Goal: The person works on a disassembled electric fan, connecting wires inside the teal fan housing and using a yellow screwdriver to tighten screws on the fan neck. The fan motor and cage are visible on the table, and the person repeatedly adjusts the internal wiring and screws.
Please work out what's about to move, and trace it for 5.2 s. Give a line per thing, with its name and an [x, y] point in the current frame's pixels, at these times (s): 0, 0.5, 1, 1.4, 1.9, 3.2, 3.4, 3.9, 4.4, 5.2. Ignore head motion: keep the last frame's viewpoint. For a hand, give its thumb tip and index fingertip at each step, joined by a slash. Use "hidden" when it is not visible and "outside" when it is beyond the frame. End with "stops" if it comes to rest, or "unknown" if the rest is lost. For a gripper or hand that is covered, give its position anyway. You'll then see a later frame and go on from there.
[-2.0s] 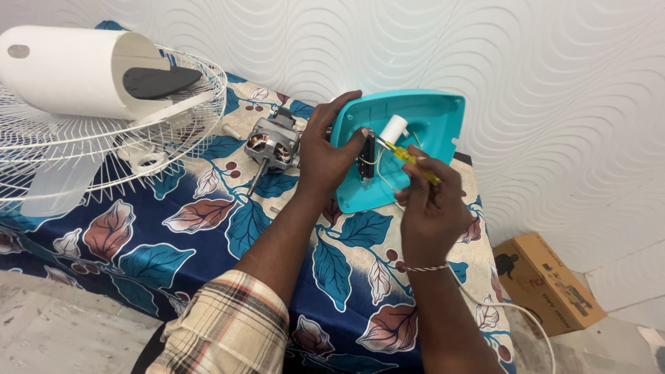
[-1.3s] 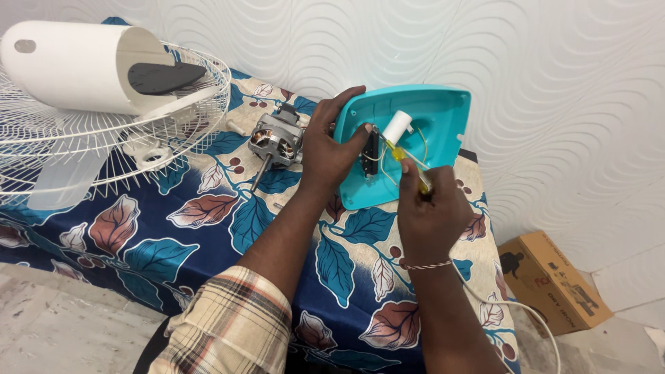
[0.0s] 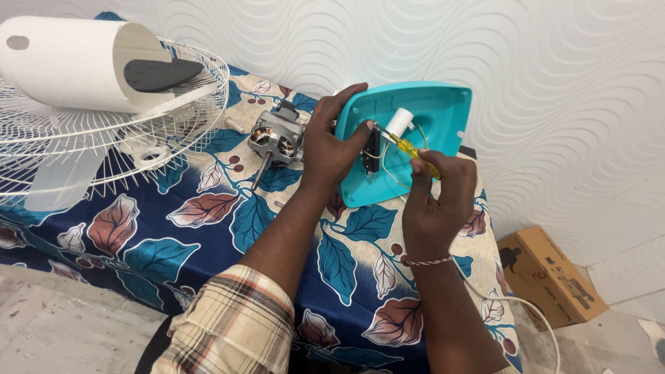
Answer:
yellow screwdriver: [409, 150] [409, 151] [412, 152] [413, 153] [410, 153] [408, 155] [413, 156] [411, 154] [407, 179] [324, 206]
left hand: [371, 126]/[364, 85] [371, 127]/[364, 84] [372, 126]/[365, 84] [370, 126]/[363, 83] [369, 126]/[362, 85] [369, 126]/[365, 87] [368, 126]/[364, 86] [364, 126]/[364, 89] [368, 141]/[362, 82] [282, 212]/[288, 191]
right hand: [415, 158]/[422, 154] [416, 155]/[425, 150] [419, 168]/[429, 153] [417, 166]/[428, 155] [412, 159]/[426, 159] [411, 165]/[427, 162] [418, 166]/[433, 152] [415, 161]/[426, 155] [422, 179]/[433, 174] [326, 231]/[319, 219]

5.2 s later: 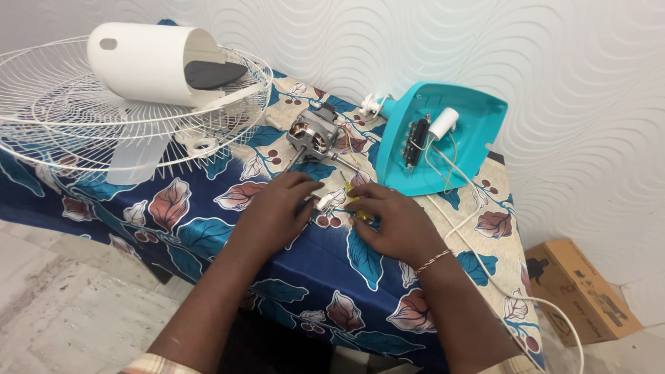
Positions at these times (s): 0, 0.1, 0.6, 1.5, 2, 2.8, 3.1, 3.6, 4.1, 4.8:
left hand: [316, 202]/[322, 184] [316, 207]/[321, 191] [314, 209]/[317, 198] [306, 203]/[311, 188] [310, 204]/[314, 194] [395, 173]/[379, 124] [396, 167]/[383, 139] [395, 168]/[381, 152] [395, 168]/[382, 145] [396, 170]/[383, 145]
right hand: [355, 222]/[348, 211] [355, 220]/[349, 212] [364, 210]/[362, 205] [399, 176]/[404, 174] [403, 175]/[400, 176] [403, 171]/[399, 173] [405, 170]/[402, 172] [408, 169]/[402, 171] [407, 172]/[405, 171] [402, 173]/[398, 173]

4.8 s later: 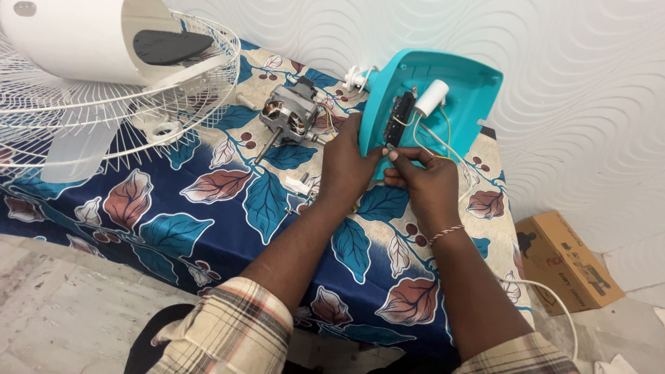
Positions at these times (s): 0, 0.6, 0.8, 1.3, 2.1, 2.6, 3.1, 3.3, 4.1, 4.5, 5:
teal fan base with neck: [429, 108] [430, 115] [430, 115] [430, 115] [441, 118] [455, 118] [480, 124] [480, 125] [474, 131] [486, 133] [507, 135]
left hand: [386, 149]/[370, 120] [351, 166]/[340, 127] [278, 173]/[276, 153] [258, 187]/[248, 164] [262, 159]/[254, 156] [262, 160]/[253, 155] [265, 162]/[248, 151] [264, 160]/[244, 144] [375, 116]/[374, 84] [370, 108]/[368, 104] [379, 126]/[373, 110]
right hand: [392, 152]/[388, 152] [400, 163]/[394, 159] [394, 169]/[395, 169] [377, 185]/[376, 177] [381, 174]/[395, 172] [439, 179]/[448, 185] [489, 193]/[499, 180] [487, 191]/[497, 183] [393, 188]/[389, 181] [393, 190]/[391, 184] [414, 175]/[415, 171]

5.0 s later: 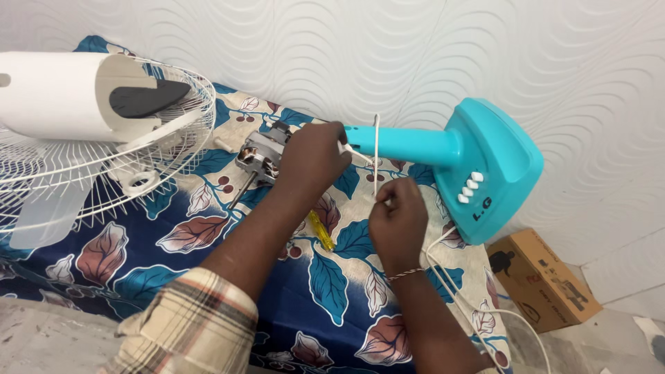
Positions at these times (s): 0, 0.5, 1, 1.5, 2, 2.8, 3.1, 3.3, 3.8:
teal fan base with neck: [468, 161] [469, 151] [474, 155] [475, 155] [468, 148] [462, 145] stops
left hand: [348, 158]/[341, 144] [345, 146]/[341, 136] [341, 145]/[339, 137] [328, 143]/[331, 135] [322, 130]/[323, 122] [342, 130]/[319, 110] [360, 153]/[324, 118] [363, 160]/[331, 116] [358, 152]/[329, 112]
right hand: [385, 203]/[384, 200] [396, 186]/[405, 175] [412, 132]/[392, 144] [413, 138]/[397, 144] [411, 136]/[389, 146] [410, 134]/[386, 143] [411, 132]/[388, 141] [411, 129]/[385, 138] [411, 134]/[391, 149]

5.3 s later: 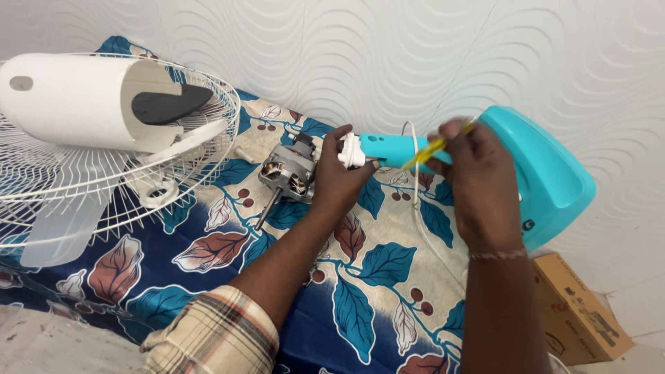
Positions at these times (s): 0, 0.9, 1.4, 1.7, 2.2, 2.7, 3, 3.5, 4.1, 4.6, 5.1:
teal fan base with neck: [517, 168] [496, 164] stops
yellow screwdriver: [430, 150] [399, 98] [395, 106] [397, 103] [387, 100] stops
left hand: [378, 164]/[350, 126] [379, 163]/[350, 127] [378, 164]/[350, 128] [378, 166]/[351, 128] [378, 166]/[349, 130] [376, 165]/[345, 132] stops
right hand: [449, 130]/[436, 132] [406, 79]/[409, 59] [396, 84]/[413, 48] [394, 95]/[409, 61] [390, 82]/[396, 50] [382, 90]/[394, 58] [391, 87]/[401, 54] [390, 89]/[398, 61] [378, 96]/[386, 68] [385, 96]/[390, 61] [388, 89]/[389, 65]

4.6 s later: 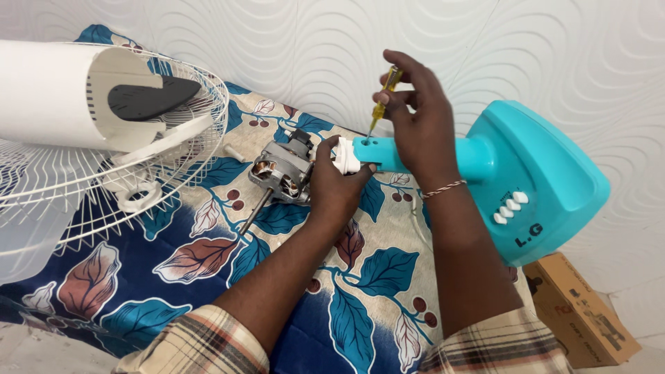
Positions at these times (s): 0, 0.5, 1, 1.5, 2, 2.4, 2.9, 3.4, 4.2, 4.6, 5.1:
right hand: [383, 92]/[389, 54] [386, 85]/[388, 57] [379, 85]/[385, 57] [375, 87]/[384, 49] [376, 94]/[392, 58] [382, 89]/[393, 69] [368, 85]/[372, 56] [368, 94]/[385, 55] [377, 84]/[378, 56] [377, 80]/[379, 58] [377, 83]/[389, 59]

